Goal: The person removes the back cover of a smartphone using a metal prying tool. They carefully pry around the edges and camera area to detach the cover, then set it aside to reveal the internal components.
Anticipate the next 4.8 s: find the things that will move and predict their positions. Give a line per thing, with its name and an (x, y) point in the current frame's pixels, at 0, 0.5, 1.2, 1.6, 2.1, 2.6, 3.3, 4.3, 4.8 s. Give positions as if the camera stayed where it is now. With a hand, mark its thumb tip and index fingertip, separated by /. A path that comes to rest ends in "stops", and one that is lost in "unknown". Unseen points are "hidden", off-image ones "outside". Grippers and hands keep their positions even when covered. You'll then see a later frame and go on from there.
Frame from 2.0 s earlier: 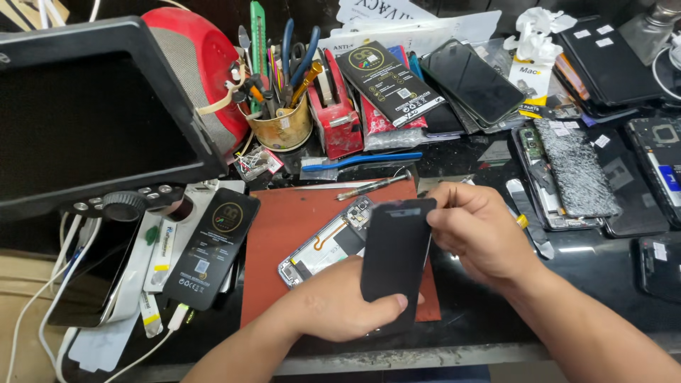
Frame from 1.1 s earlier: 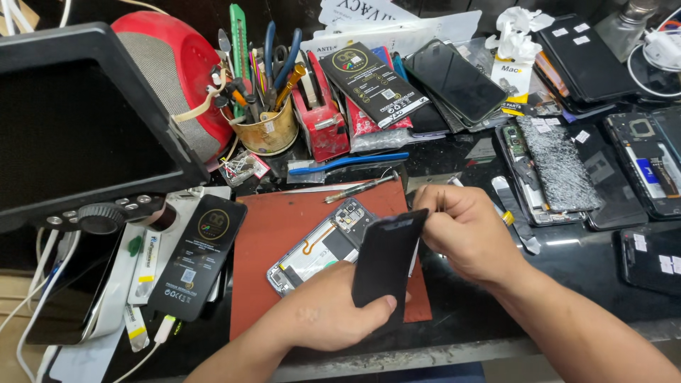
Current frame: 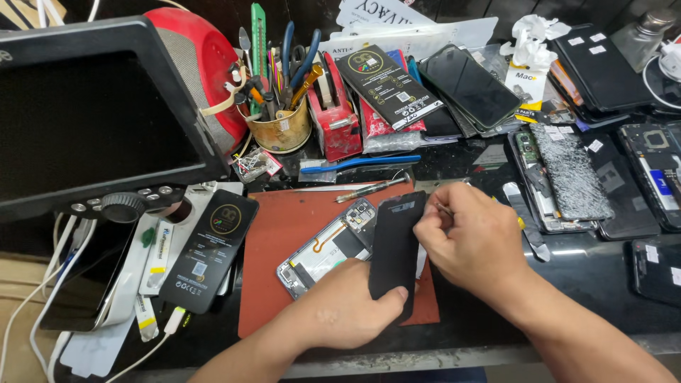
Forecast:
black phone back cover: (395, 255) (375, 249) (417, 258) (395, 161) (377, 195) (383, 187) (389, 181) (388, 184) (384, 187)
thin metal prying tool: (445, 210) (462, 202) hidden hidden hidden hidden hidden hidden hidden
left hand: (401, 290)/(378, 302) (401, 281)/(427, 278) (365, 229)/(379, 221) (345, 204)/(342, 194) (355, 224)/(388, 212) (356, 234)/(393, 215) (360, 236)/(395, 219) (359, 242)/(393, 221) (363, 242)/(394, 224)
right hand: (439, 215)/(440, 209) (438, 196)/(441, 209) (437, 205)/(418, 207) (408, 198)/(405, 185) (394, 215)/(391, 226) (404, 211)/(397, 216) stops

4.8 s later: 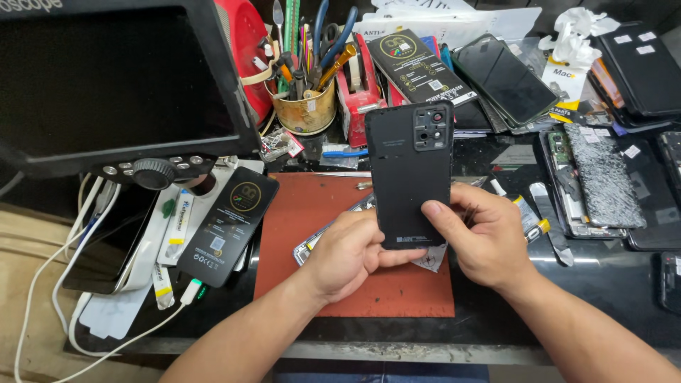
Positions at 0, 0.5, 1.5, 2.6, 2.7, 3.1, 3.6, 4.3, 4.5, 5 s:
left hand: (385, 231)/(419, 215) (383, 232)/(417, 216) (380, 231)/(407, 223) (384, 227)/(420, 213) (384, 223)/(418, 211) (382, 230)/(421, 209) (385, 229)/(419, 214) stops

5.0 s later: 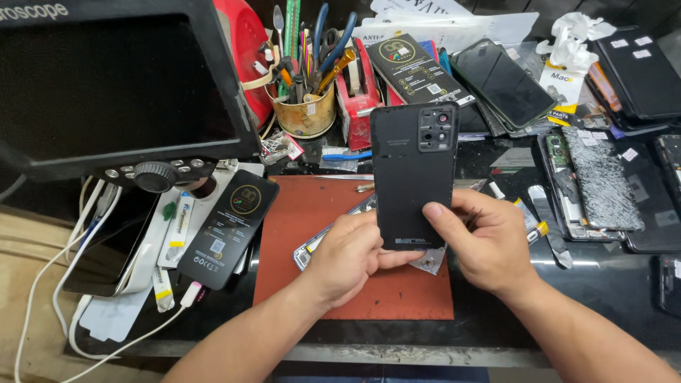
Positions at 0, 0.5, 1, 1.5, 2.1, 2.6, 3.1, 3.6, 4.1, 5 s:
black phone back cover: (414, 177) (449, 155) (442, 168) (541, 102) (542, 111) (487, 213) (474, 204) (468, 202) (460, 199) (460, 199)
opened smartphone with exposed battery: (311, 247) (311, 247) (311, 247) (311, 247) (363, 240) (362, 246) (327, 206) (357, 170) (340, 168) (352, 173)
thin metal prying tool: hidden hidden hidden hidden hidden hidden (504, 194) (446, 187) (387, 226) (390, 235)
left hand: (384, 238)/(418, 218) (390, 234)/(422, 201) (396, 213)/(408, 238) (453, 352)/(511, 326) (354, 281)/(327, 220) (352, 251)/(329, 232) (313, 210)/(320, 201) (316, 158)/(377, 152) (300, 162)/(365, 153) (315, 159)/(377, 157)
right hand: (435, 207)/(425, 205) (462, 181)/(454, 182) (466, 199)/(460, 208) (546, 145)/(541, 141) (553, 140)/(553, 125) (504, 226)/(514, 210) (493, 206)/(524, 188) (449, 187)/(433, 160) (409, 230)/(392, 220) (393, 238)/(396, 230)

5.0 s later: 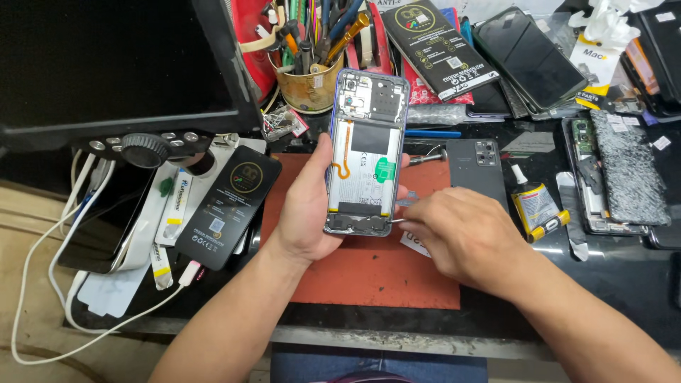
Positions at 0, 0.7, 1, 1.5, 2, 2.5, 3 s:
opened smartphone with exposed battery: (366, 153) (368, 156) (361, 152) (364, 155) (356, 152) (346, 149) (344, 146)
thin metal prying tool: (402, 221) (405, 229) (423, 232) (408, 225) (401, 220) (399, 213) (418, 219)
left hand: (324, 136)/(392, 136) (325, 140)/(392, 138) (316, 139)/(388, 133) (320, 142)/(386, 134) (313, 143)/(379, 130) (301, 145)/(368, 122) (301, 148)/(364, 121)
right hand: (405, 225)/(408, 216) (402, 236)/(404, 223) (402, 241)/(408, 233) (404, 232)/(409, 219) (406, 227)/(410, 223) (405, 221)/(400, 217) (403, 221)/(409, 219)

